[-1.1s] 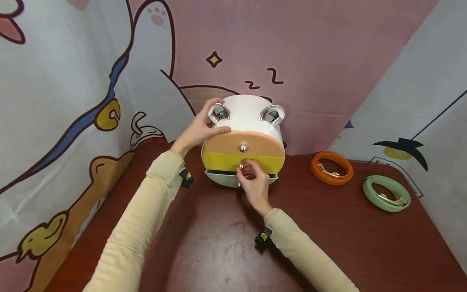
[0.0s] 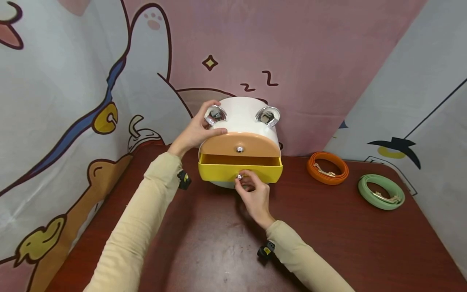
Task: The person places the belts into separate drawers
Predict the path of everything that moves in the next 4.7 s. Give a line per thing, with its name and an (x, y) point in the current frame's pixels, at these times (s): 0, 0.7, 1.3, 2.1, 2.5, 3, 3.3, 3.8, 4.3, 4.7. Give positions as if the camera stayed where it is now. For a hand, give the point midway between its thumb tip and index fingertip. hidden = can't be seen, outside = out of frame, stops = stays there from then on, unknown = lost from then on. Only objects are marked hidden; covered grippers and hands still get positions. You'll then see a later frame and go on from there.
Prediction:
yellow drawer: (240, 170) (240, 174) (240, 174) (239, 178) (239, 180) (239, 182) stops
right hand: (242, 177) (243, 186) (241, 187) (242, 194) (242, 198) (242, 203) (241, 206) (242, 208) (248, 207) (264, 192)

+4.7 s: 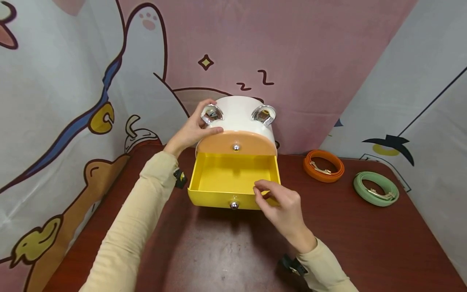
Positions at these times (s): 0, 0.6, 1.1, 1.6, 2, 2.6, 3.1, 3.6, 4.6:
right hand: (260, 189) (282, 176) (289, 176) (302, 182) (316, 184) (331, 188) (351, 188) (377, 188) (399, 191)

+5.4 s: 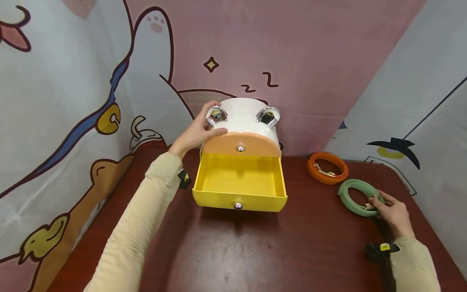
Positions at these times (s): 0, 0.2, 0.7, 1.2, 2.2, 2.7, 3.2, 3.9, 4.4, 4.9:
coiled green belt: (361, 198) (360, 198) (356, 198) (347, 200) (334, 199) (331, 196) (326, 188) (321, 183) (319, 181) (312, 180)
right hand: (382, 195) (381, 196) (377, 198) (368, 200) (355, 196) (351, 193) (348, 184) (343, 178) (340, 175) (333, 174)

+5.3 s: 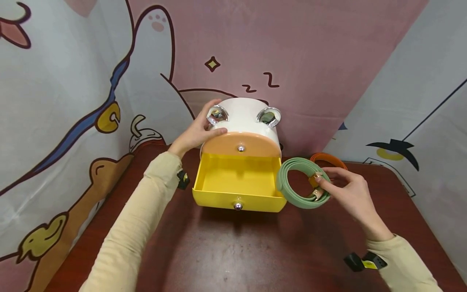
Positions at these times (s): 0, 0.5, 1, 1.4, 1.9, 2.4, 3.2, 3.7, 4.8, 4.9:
coiled green belt: (304, 182) (290, 181) (281, 180) (281, 174) (266, 171) (258, 171) (244, 174) (240, 174) (237, 171) (237, 171)
right hand: (324, 175) (310, 173) (301, 171) (300, 164) (284, 162) (275, 163) (262, 164) (257, 167) (256, 173) (254, 176)

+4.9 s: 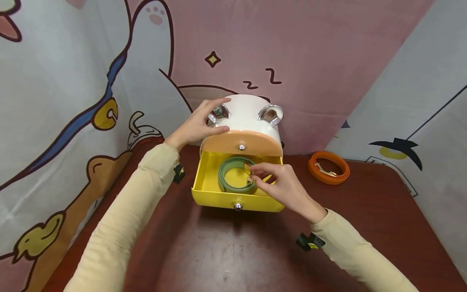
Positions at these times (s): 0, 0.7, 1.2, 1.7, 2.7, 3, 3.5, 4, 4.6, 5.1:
yellow drawer: (239, 183) (239, 183) (239, 183) (240, 183) (240, 180) (239, 178) (239, 176) (240, 172) (240, 167) (241, 162)
right hand: (255, 176) (248, 207) (246, 209) (242, 210) (241, 203) (241, 199) (242, 194) (243, 185) (244, 176) (244, 167)

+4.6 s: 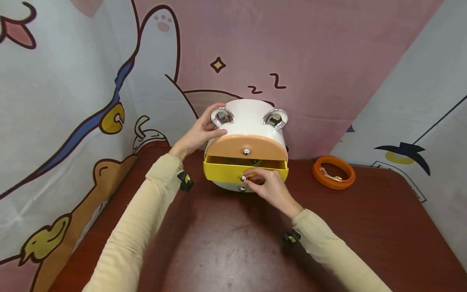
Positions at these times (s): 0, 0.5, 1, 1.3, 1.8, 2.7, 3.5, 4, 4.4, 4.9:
right hand: (248, 180) (248, 171) (249, 171) (249, 171) (250, 170) (255, 181) (249, 191) (248, 191) stops

